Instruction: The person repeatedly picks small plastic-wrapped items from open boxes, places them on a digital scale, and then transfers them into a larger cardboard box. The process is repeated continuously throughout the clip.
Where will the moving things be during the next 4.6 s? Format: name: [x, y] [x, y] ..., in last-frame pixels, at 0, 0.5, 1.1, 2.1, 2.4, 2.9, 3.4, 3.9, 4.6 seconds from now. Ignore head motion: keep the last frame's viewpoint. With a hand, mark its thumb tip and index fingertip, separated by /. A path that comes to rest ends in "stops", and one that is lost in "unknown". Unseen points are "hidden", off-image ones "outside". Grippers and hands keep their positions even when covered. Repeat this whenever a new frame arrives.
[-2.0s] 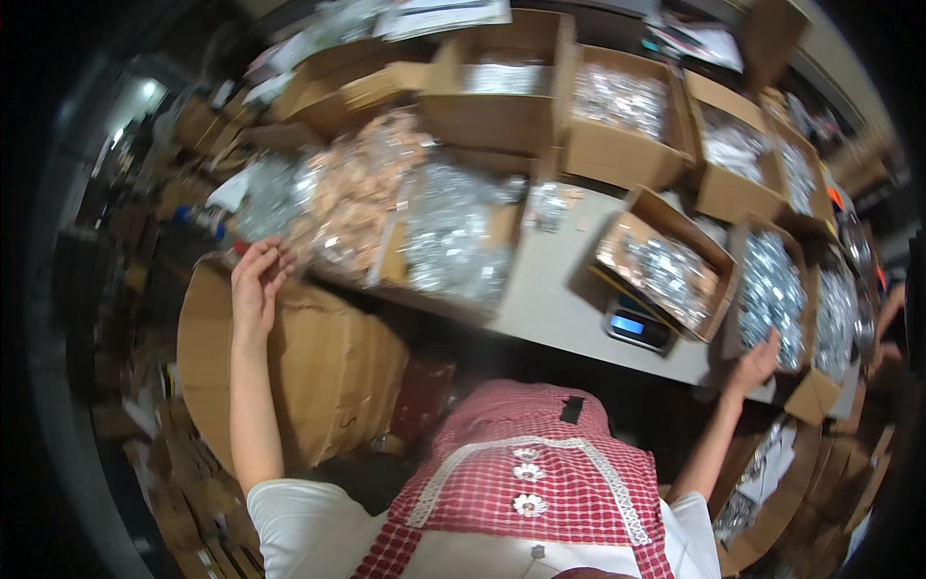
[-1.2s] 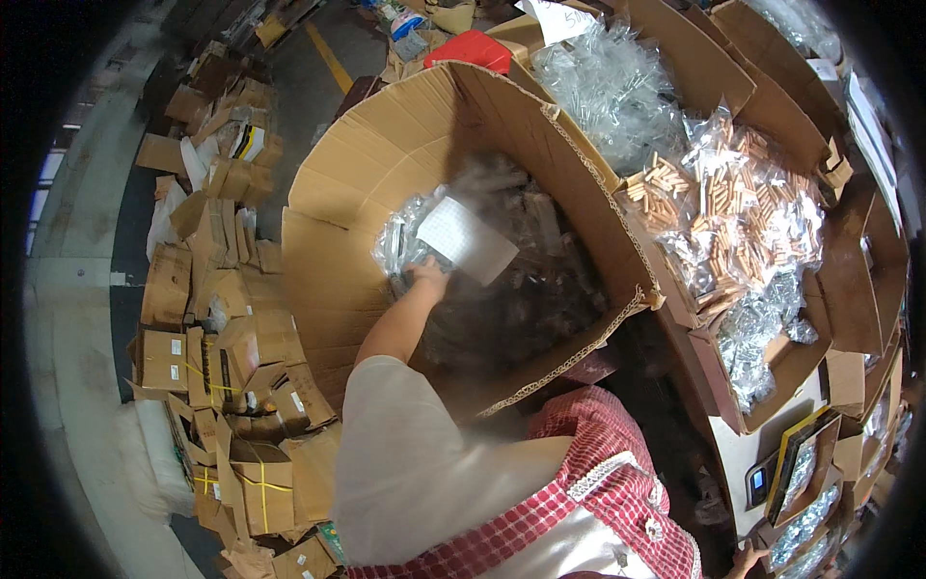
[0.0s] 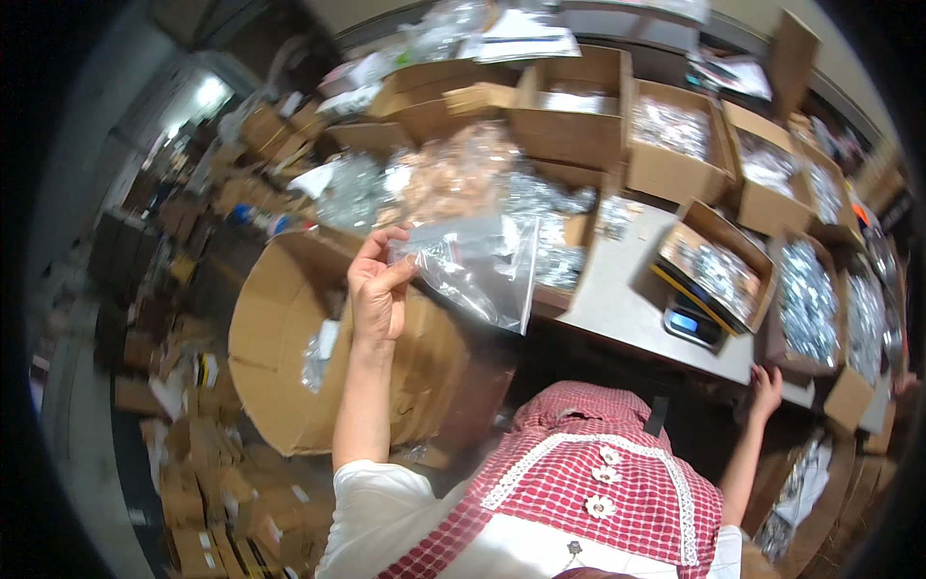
clear zip bag of metal parts: [475, 268] [693, 265] [696, 291] [684, 292] [753, 292] [896, 336] [885, 327] stops
small cardboard tray with yellow and black sides: [715, 268] [715, 268] [715, 268] [727, 257] [820, 264] hidden [910, 319] hidden [750, 245]
left hand: [413, 263]/[400, 237] [690, 220]/[692, 203] [566, 212]/[572, 204] [661, 245]/[646, 222] [757, 226]/[738, 204] [812, 323]/[814, 305] [805, 326]/[810, 315] [809, 323]/[814, 320] [730, 359]/[745, 357]
right hand: [762, 368]/[765, 365] [749, 375]/[755, 365] [751, 388]/[754, 379] [758, 319]/[741, 321] [829, 339]/[803, 310] unknown

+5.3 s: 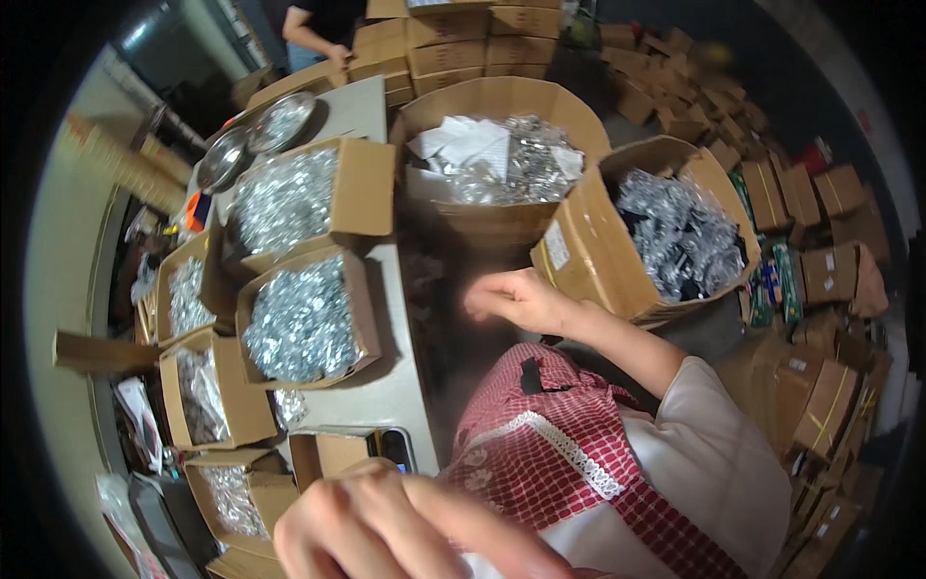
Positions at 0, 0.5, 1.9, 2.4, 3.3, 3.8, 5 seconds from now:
plastic-wrapped black metal bracket: hidden hidden hidden hidden [627, 191] [666, 171] [567, 204]
left hand: outside [769, 399]/[687, 440] [474, 272]/[472, 264] [504, 265]/[516, 249] [544, 213]/[554, 208] [571, 185]/[581, 193] [565, 181]/[575, 205]
right hand: [475, 300]/[474, 307] [663, 189]/[651, 197] [608, 218]/[607, 206] [616, 216]/[619, 212] [630, 191]/[634, 190] [679, 180]/[678, 180] [643, 236]/[645, 222]

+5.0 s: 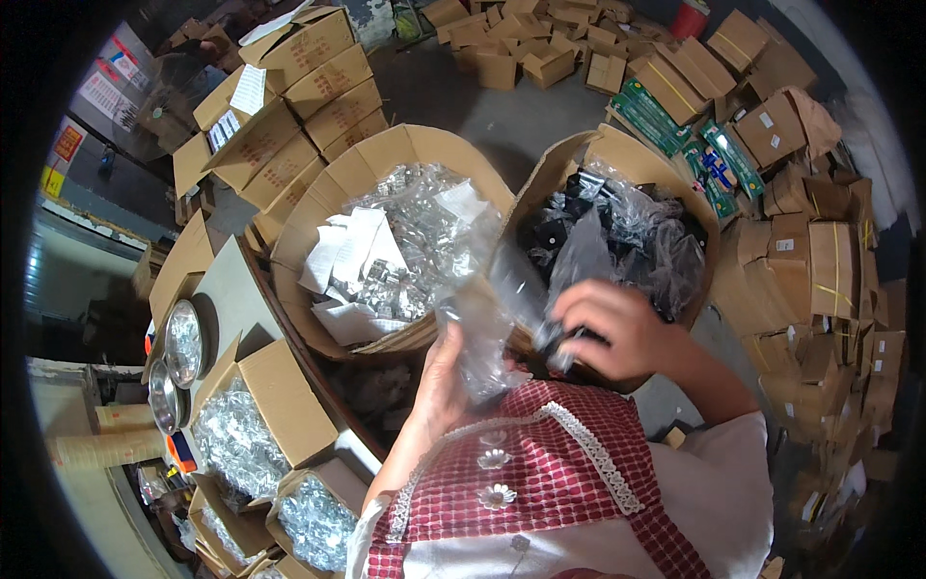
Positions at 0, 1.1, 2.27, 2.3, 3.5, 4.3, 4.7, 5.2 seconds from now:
plastic-wrapped black metal bracket: [475, 340] [464, 369] [458, 374] [456, 373] [425, 385] [388, 419] [328, 446] [267, 473]
plastic-wrapped black metal bracket: [564, 321] [506, 379] [499, 374] [497, 373] [468, 371] [414, 388] [346, 407] [265, 443]
plastic-wrapped black metal bracket: hidden hidden hidden hidden hidden [564, 201] [226, 403] [193, 459]
left hand: [458, 325]/[484, 322] [477, 355]/[482, 348] [446, 355]/[468, 344] [442, 354]/[465, 344] [397, 375]/[423, 342] [355, 407]/[364, 375] [289, 430]/[290, 401] [239, 468]/[227, 451]
right hand: [575, 343]/[572, 327] [557, 271]/[552, 264] [525, 246]/[527, 229] [523, 249]/[527, 230] [512, 242]/[507, 224] [606, 155]/[581, 141] [339, 354]/[333, 351] [227, 418]/[223, 412]

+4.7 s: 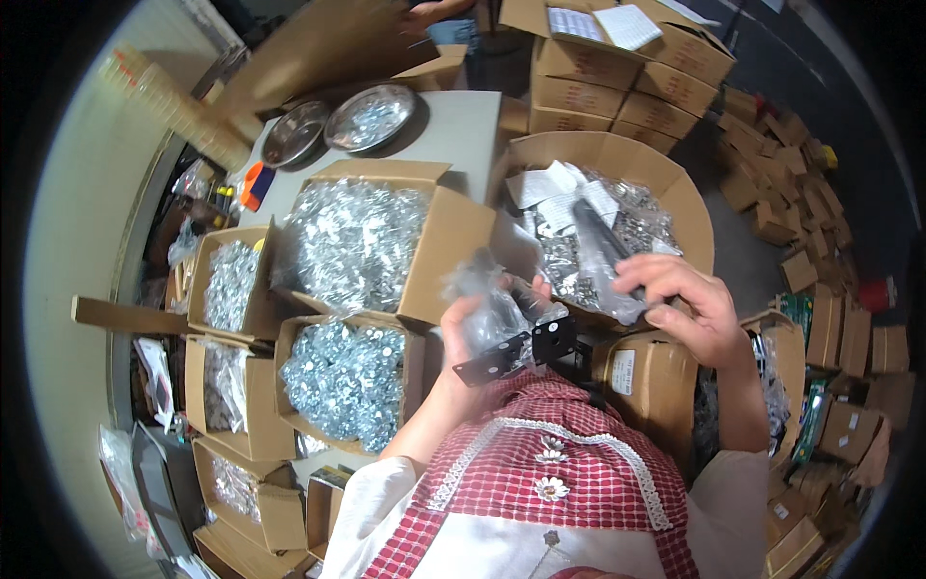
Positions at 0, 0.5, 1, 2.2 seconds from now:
plastic-wrapped black metal bracket: [489, 340] [385, 298] [379, 232] [371, 110]
plastic-wrapped black metal bracket: [544, 330] [418, 275] [404, 201] [380, 99]
plastic-wrapped black metal bracket: [611, 261] [380, 222] [404, 154] [381, 92]
left hand: [472, 294]/[502, 275] [349, 264]/[362, 239] [344, 218]/[357, 195] [319, 184]/[325, 181]
right hand: [656, 314]/[652, 307] [430, 223]/[419, 212] [430, 161]/[420, 156] [452, 167]/[449, 156]

